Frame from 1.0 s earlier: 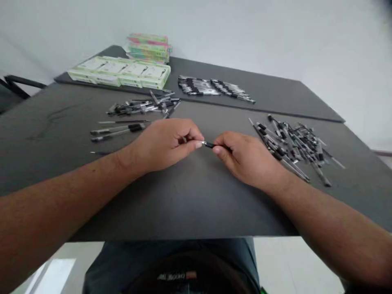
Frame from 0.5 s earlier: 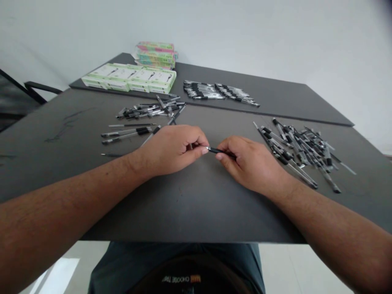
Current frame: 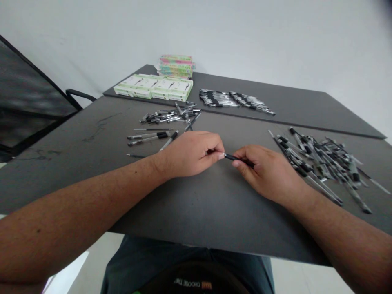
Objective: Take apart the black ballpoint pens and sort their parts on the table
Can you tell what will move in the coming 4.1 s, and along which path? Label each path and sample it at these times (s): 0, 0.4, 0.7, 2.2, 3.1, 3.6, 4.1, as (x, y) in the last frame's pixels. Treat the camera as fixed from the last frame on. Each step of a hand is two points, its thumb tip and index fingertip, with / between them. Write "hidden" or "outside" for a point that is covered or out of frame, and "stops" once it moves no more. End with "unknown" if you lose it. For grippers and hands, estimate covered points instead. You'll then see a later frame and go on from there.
black ballpoint pen with clear barrel: (239, 159) (239, 160) (238, 161) (236, 160) (241, 151) stops
clear pen cap with black clip: hidden hidden hidden hidden (210, 127) (218, 140) (222, 141)
left hand: (220, 154)/(218, 157) (221, 152)/(217, 156) (221, 152)/(218, 158) (152, 115)/(140, 116) (214, 134)/(205, 126) (221, 149)/(216, 140) (222, 143)/(222, 143)
right hand: (234, 161)/(233, 163) (234, 161)/(232, 164) (233, 161)/(234, 167) (232, 161)/(231, 166) (238, 153)/(235, 154) (237, 155)/(232, 156) (238, 153)/(232, 154)

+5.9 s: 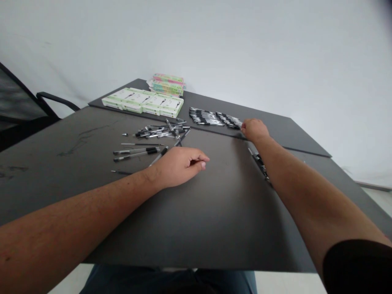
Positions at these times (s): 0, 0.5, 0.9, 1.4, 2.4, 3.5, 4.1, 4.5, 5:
black ballpoint pen with clear barrel: (241, 127) (248, 131) stops
clear pen barrel with black grip: hidden hidden hidden (275, 182) (275, 182) (254, 160) (253, 160) (253, 161) (244, 167)
thin black ink refill: hidden hidden hidden (258, 160) (258, 160) (247, 161) (246, 161) (246, 161) (230, 169)
right hand: (243, 129)/(242, 128) (247, 153)/(247, 156) (240, 163)/(238, 163) (280, 161)/(279, 164) (276, 161)/(270, 157) (252, 161)/(248, 157) (251, 162)/(247, 156) (252, 164)/(248, 158) (239, 171)/(229, 161)

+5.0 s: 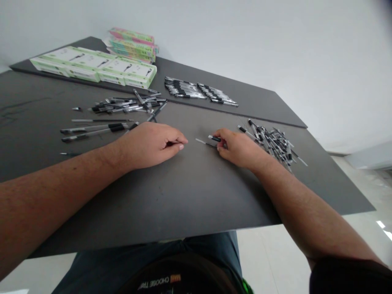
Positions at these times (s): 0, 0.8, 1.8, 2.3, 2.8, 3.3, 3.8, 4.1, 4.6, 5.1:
clear pen barrel with black grip: (225, 142) (227, 142) (215, 149) (222, 140) (223, 140) (222, 141) (210, 148) (215, 146) (216, 142) (218, 142)
thin black ink refill: (211, 145) (198, 154) (182, 134) (180, 129) (184, 132) (185, 133) (198, 146) (202, 140) hidden hidden
left hand: (181, 145)/(185, 145) (176, 150)/(175, 155) (192, 142)/(195, 148) (172, 129)/(180, 128) (174, 131)/(179, 131) (175, 132)/(181, 132) (185, 146)/(194, 133) (181, 144)/(184, 93) (147, 104)/(155, 87) (120, 91)/(126, 81)
right hand: (220, 147)/(210, 138) (217, 147)/(211, 144) (194, 151)/(203, 158) (216, 139)/(213, 140) (216, 140)/(213, 141) (216, 141)/(211, 143) (205, 149)/(202, 150) (204, 145)/(205, 147) (210, 141)/(211, 143) unknown

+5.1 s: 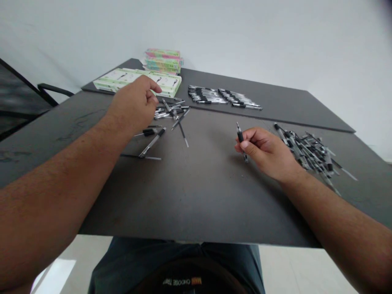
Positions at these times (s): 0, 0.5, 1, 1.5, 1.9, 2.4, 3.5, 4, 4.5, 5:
clear pen barrel with black grip: (241, 146) (243, 146) (242, 145) (242, 147) (241, 148) (236, 153) (232, 157) stops
small silver pen tip cone: (122, 117) (122, 117) (122, 117) (163, 127) (199, 136) (210, 144) (213, 151) stops
left hand: (153, 100)/(158, 91) (116, 78)/(118, 72) (135, 121)/(119, 114) (128, 113)/(114, 110) (196, 138)/(193, 136) (206, 147)/(205, 146) (209, 151)/(209, 152) (207, 151)/(209, 153) (211, 154)/(210, 152) (211, 152)/(210, 153)

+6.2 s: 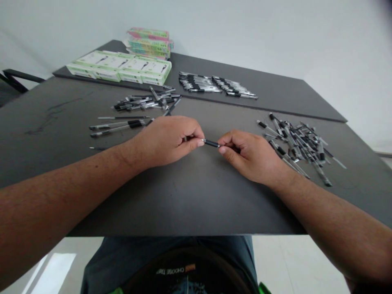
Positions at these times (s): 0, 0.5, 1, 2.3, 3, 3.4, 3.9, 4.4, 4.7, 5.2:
clear pen barrel with black grip: (223, 147) (223, 149) (224, 151) (222, 147) (240, 134) (238, 135) (238, 136) stops
small silver pen tip cone: (203, 141) (203, 143) (205, 147) (202, 142) (228, 115) (224, 119) (223, 120) (222, 121) (222, 122) (219, 124)
clear pen cap with black clip: hidden hidden hidden hidden hidden hidden hidden (128, 107) (116, 102) (162, 103)
left hand: (200, 141)/(198, 143) (200, 143)/(197, 148) (201, 146)/(198, 150) (198, 141)/(194, 146) (144, 91)/(148, 87) (114, 92)/(114, 93) (119, 108)/(121, 109) (127, 111)/(121, 112) (129, 104)/(111, 107) (157, 104)/(160, 101)
right hand: (220, 151)/(217, 151) (218, 152)/(213, 151) (214, 153)/(209, 153) (220, 150)/(216, 153) (233, 134)/(234, 135) (232, 137)/(232, 138) (231, 138)/(232, 139) stops

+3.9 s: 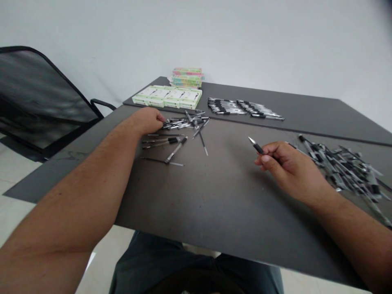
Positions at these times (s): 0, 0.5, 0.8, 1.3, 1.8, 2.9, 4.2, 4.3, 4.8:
clear pen barrel with black grip: (266, 155) (266, 155) (265, 156) (264, 156) (257, 158) (251, 163) (252, 164) (252, 164) (255, 163)
small silver pen tip cone: (251, 140) (250, 140) (249, 141) (247, 143) (236, 150) (232, 160) stops
clear pen cap with black clip: hidden (168, 125) (161, 121) (197, 123) (221, 146) (228, 158) stops
left hand: (162, 126)/(162, 126) (167, 128)/(162, 128) (170, 123)/(157, 125) (194, 124)/(195, 121) (215, 147)/(218, 145) (223, 160)/(220, 159) (225, 163)/(220, 164) (225, 163)/(220, 163) (222, 158)/(217, 162)
right hand: (259, 157)/(259, 158) (259, 157)/(259, 158) (259, 158)/(258, 159) (258, 159)/(257, 159) (258, 160)/(250, 160) (253, 165)/(245, 165) (252, 166)/(245, 167) (252, 166)/(246, 167) (255, 163)/(251, 165)

